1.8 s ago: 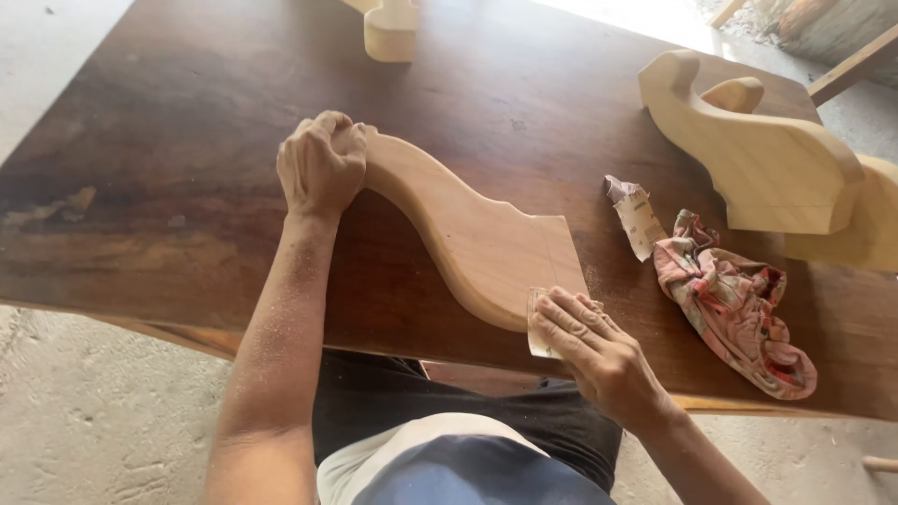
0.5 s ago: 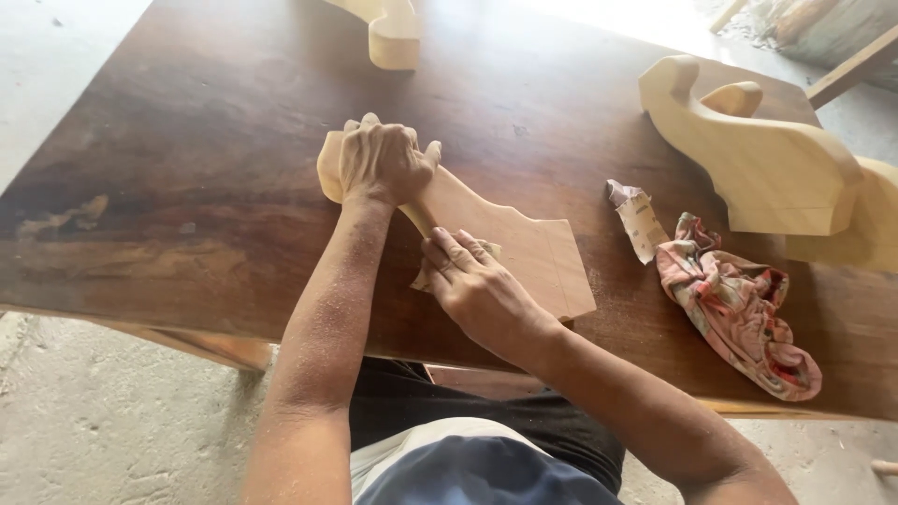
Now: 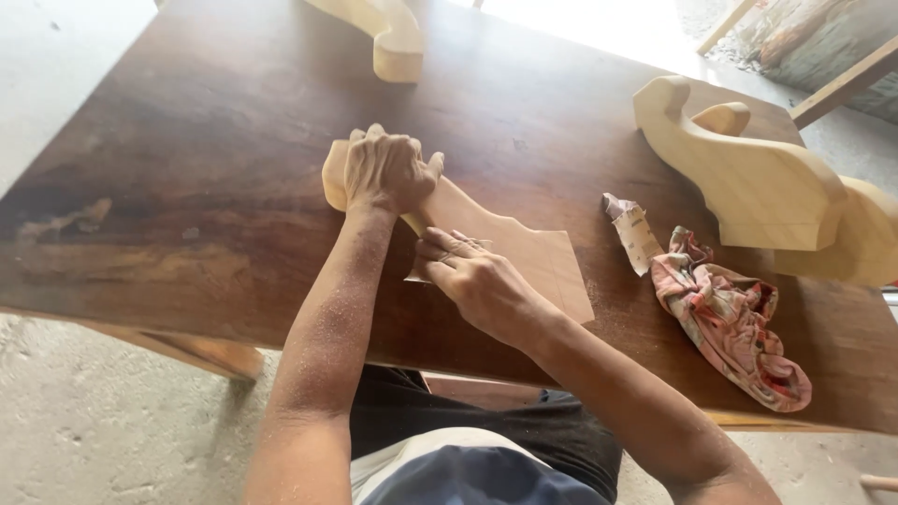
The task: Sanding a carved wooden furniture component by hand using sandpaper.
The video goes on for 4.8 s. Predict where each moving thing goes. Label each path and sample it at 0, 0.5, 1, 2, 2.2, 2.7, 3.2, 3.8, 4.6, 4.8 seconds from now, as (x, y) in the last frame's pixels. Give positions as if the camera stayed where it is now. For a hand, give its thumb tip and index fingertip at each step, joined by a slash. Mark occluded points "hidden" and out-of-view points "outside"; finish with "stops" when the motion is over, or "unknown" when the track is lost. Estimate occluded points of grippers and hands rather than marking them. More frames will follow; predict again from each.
folded piece of sandpaper: (443, 262) (443, 260) (450, 268) (453, 261) (483, 300) (482, 309) (465, 306) (534, 340) (480, 326) (531, 348)
right hand: (444, 275)/(432, 268) (444, 275)/(430, 263) (451, 283)/(435, 272) (450, 279)/(438, 264) (478, 309)/(462, 290) (477, 314)/(461, 294) (456, 312)/(449, 288) (524, 350)/(501, 331) (486, 345)/(461, 336) (523, 359)/(502, 357)

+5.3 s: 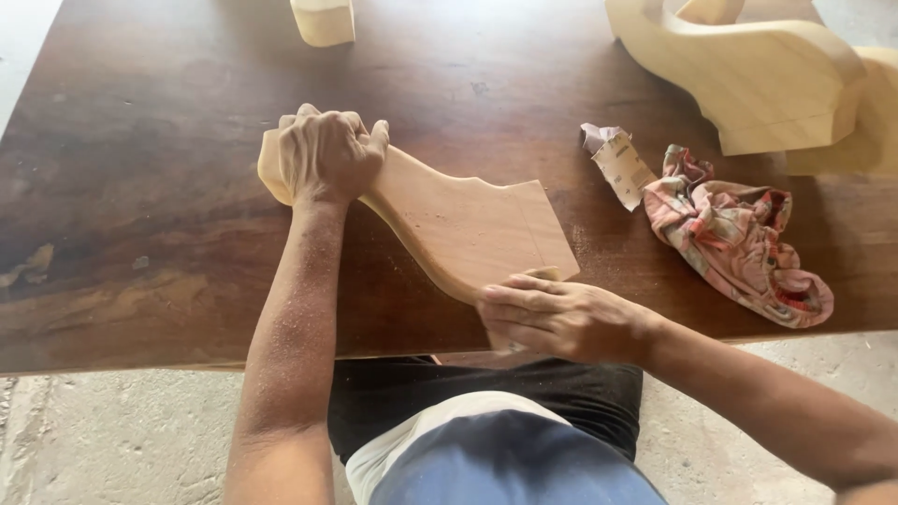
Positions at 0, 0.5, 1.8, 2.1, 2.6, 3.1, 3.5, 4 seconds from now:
folded piece of sandpaper: (514, 309) (498, 310) (422, 280) (423, 279) (441, 282) (425, 270) (453, 291) (439, 292)
left hand: (378, 126)/(357, 142) (377, 128)/(358, 147) (387, 134)/(365, 156) stops
right hand: (510, 326)/(484, 328) (496, 330)/(469, 323) (427, 302)/(409, 292) (424, 295)/(409, 293) (447, 298)/(425, 292) (429, 286)/(416, 281) (452, 306)/(431, 293) (439, 305)/(423, 298)

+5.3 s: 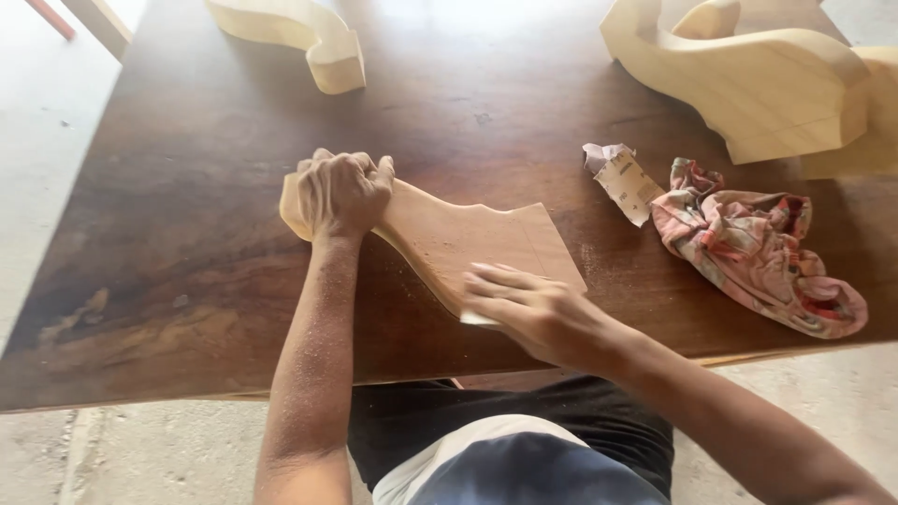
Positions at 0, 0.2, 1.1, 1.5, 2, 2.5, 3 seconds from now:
folded piece of sandpaper: (484, 299) (465, 291) (440, 277) (495, 305) (490, 313) (501, 320) (540, 324)
right hand: (490, 314)/(468, 299) (475, 307)/(445, 292) (445, 295)/(430, 284) (484, 324)/(465, 315) (482, 333)/(464, 326) (494, 337)/(472, 330) (537, 337)/(524, 328)

